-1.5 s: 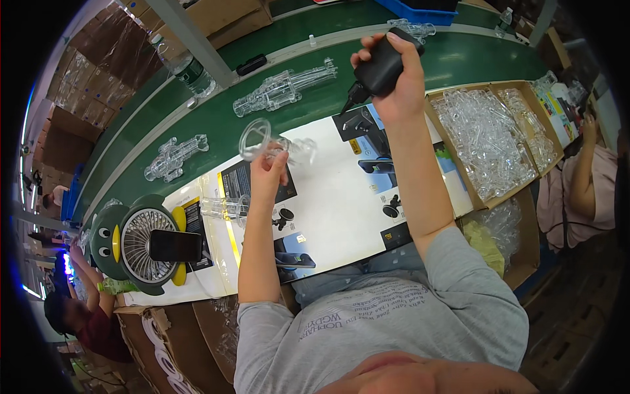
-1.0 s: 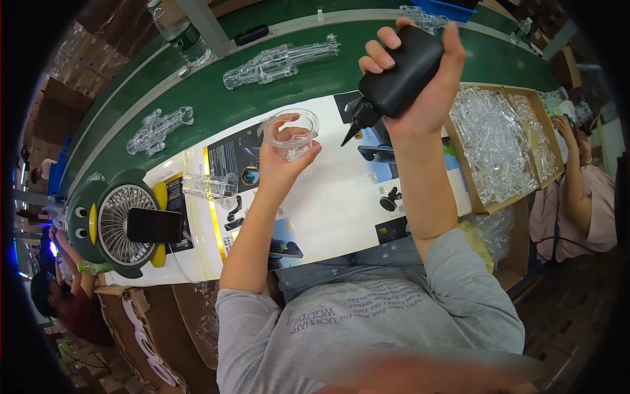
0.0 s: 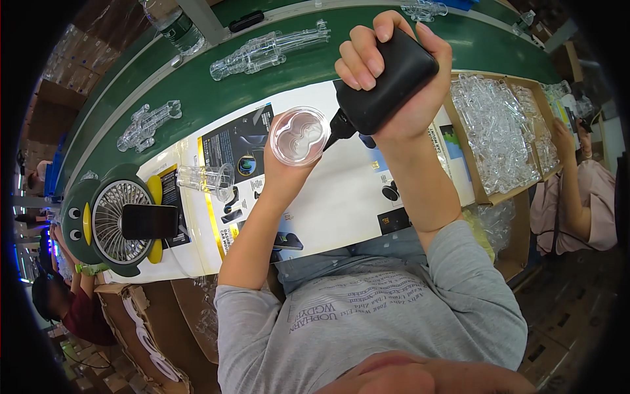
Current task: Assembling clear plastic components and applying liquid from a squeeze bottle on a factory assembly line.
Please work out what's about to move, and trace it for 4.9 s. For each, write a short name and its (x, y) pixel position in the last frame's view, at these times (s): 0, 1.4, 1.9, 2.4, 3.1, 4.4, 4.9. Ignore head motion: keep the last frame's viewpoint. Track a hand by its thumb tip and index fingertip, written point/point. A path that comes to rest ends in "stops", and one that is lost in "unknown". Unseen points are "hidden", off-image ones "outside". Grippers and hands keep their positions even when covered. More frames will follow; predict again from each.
black squeeze bottle: (386, 84) (395, 71) (404, 68) (406, 67) (408, 67) stops
clear plastic legs piece with round rim: (299, 137) (300, 141) (303, 135) (303, 132) (304, 131) (305, 143) (307, 153)
left hand: (325, 146)/(304, 113) (325, 149)/(299, 116) (323, 149)/(297, 117) (315, 150)/(285, 111) (301, 142)/(290, 110) (297, 145)/(299, 117) (305, 155)/(304, 122)
right hand: (429, 28)/(393, 41) (430, 17)/(406, 24) (439, 17)/(417, 22) (442, 16)/(420, 21) (443, 17)/(423, 20) stops

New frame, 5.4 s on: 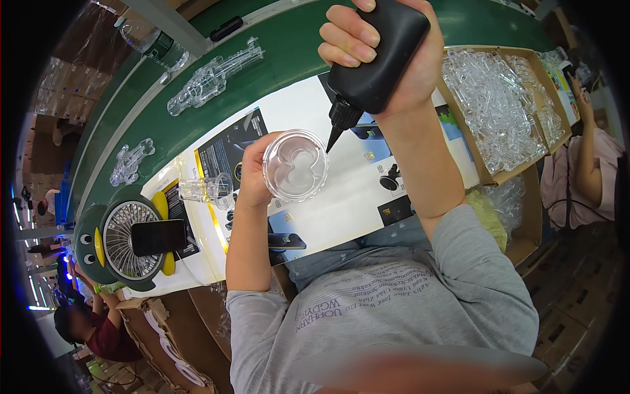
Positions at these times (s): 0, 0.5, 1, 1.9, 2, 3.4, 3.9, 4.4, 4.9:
black squeeze bottle: (377, 59) (369, 64) (365, 71) (349, 88) (349, 89) (328, 105) (326, 108) (333, 75) (281, 66)
clear plastic legs piece with round rim: (295, 165) (294, 179) (298, 192) (306, 213) (306, 213) (320, 220) (322, 222) (312, 213) (265, 198)
left hand: (289, 168)/(291, 136) (293, 174)/(297, 151) (294, 184)/(310, 169) (291, 200)/(320, 186) (292, 201)/(320, 187) (323, 213)/(341, 202) (322, 212)/(339, 203) (304, 203)/(321, 193) (266, 183)/(279, 173)
right hand: outside/(378, 15) outside/(367, 25) outside/(354, 31) outside/(336, 24) outside/(336, 24) (318, 13)/(300, 60) (322, 17)/(287, 76) outside/(313, 20) (283, 63)/(279, 50)

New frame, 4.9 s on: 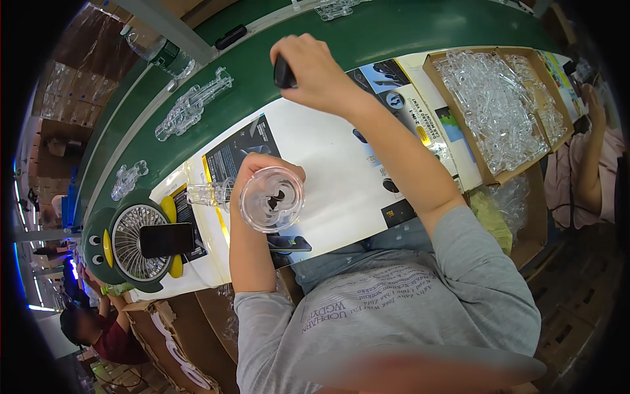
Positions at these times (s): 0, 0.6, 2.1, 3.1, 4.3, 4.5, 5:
black squeeze bottle: (285, 73) (289, 105) stops
clear plastic legs piece with round rim: (272, 199) (239, 153) (334, 10) (389, 17) (312, 115) (308, 118) (315, 133)
clear plastic figure body with arms: (340, 7) (340, 7) (315, 1) (345, 12) (182, 112) (183, 114) (204, 111)
left hand: (272, 185)/(285, 175) (203, 143)/(221, 124) (241, 130)/(239, 121) (251, 121)/(251, 110) (145, 105)/(163, 85) (147, 101)/(165, 80) (166, 88)/(186, 67)
right hand: (288, 70)/(283, 57) (271, 119)/(251, 108) (319, 0)/(314, 5) (370, 15)/(364, 17) (310, 138)/(303, 112) (309, 146)/(306, 119) (311, 160)/(302, 130)

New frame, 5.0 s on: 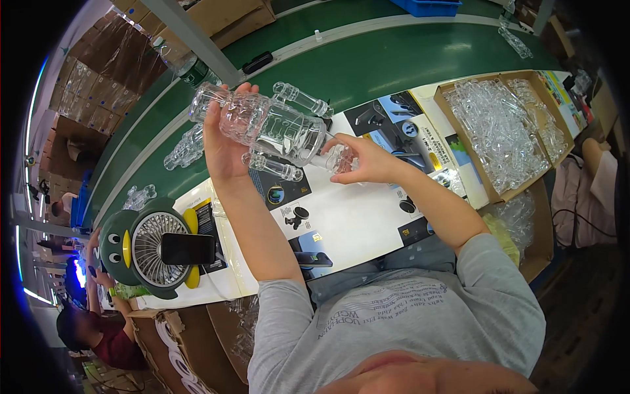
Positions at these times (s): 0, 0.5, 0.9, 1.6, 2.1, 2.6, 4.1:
clear plastic legs piece with round rim: (340, 158) (345, 152) (342, 154) (349, 160) (348, 135) (404, 53) (379, 64)
clear plastic figure body with arms: (264, 125) (274, 121) (281, 124) (289, 141) (277, 124) (352, 59) (334, 74)
clear plastic legs piece with round rim: (218, 210) (218, 210) (218, 210) (218, 210) (218, 210) hidden (249, 211)
left hand: (210, 103)/(227, 87) (222, 96)/(237, 85) (251, 109)/(248, 78) (241, 133)/(246, 90) (264, 119)/(238, 75) (156, 148)/(150, 135) (240, 208)/(247, 185)
right hand: (336, 182)/(327, 155) (340, 179)/(333, 152) (333, 176)/(331, 138) (335, 191)/(327, 156) (341, 154)/(342, 115) (398, 63)/(388, 46) (332, 135)/(303, 138)

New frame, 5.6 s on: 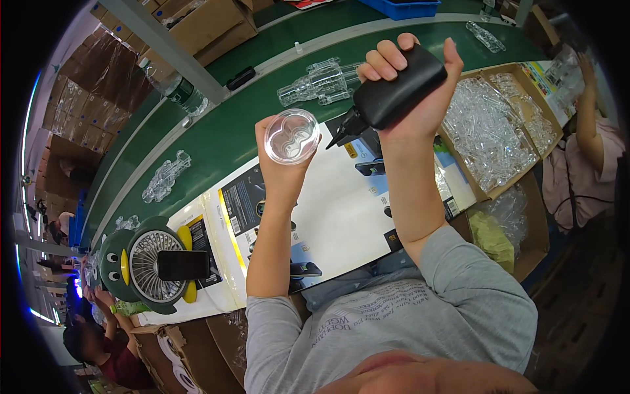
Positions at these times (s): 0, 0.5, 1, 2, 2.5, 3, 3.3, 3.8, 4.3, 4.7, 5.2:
black squeeze bottle: (398, 89) (399, 104) (403, 104) (419, 98) (422, 98) (422, 99) (422, 100) (421, 101) (422, 101) (418, 101) (409, 99)
clear plastic legs piece with round rim: (292, 137) (297, 143) (298, 143) (302, 147) (303, 150) (300, 149) (300, 147) (300, 146) (303, 143) (304, 152) (305, 171)
left hand: (322, 138)/(288, 116) (320, 142)/(286, 118) (320, 143)/(287, 118) (325, 147)/(288, 121) (319, 157)/(292, 124) (315, 162)/(283, 129) (309, 166)/(288, 126) (298, 165)/(278, 122) (290, 153)/(288, 120) (286, 154)/(288, 124) (284, 171)/(291, 141)
right hand: (449, 45)/(410, 49) (448, 52)/(423, 69) (453, 54)/(430, 71) (463, 55)/(441, 71) (463, 53)/(443, 69) unknown

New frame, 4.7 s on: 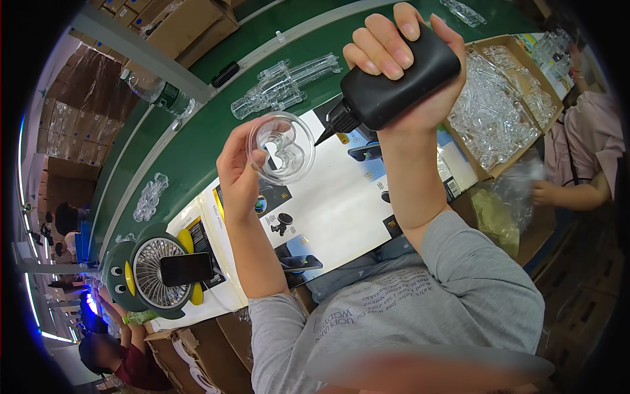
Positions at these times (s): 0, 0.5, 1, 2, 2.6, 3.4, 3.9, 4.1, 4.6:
black squeeze bottle: (398, 79) (384, 77) (387, 76) hidden (386, 83) (382, 87) (372, 91) (368, 93) (363, 97)
clear plastic legs piece with round rim: (281, 148) (283, 169) (287, 180) (296, 198) (300, 204) (308, 209) (312, 214) (313, 215) (318, 215)
left hand: (266, 151)/(268, 117) (266, 169)/(273, 135) (271, 178)/(284, 144) (281, 198)/(302, 169) (287, 198)/(307, 174) (293, 195)/(316, 182) (303, 203)/(319, 190) (304, 204)/(320, 191) (313, 206)/(323, 196)
right hand: (436, 13)/(419, 27) (418, 14)/(402, 48) (419, 15)/(403, 48) unknown

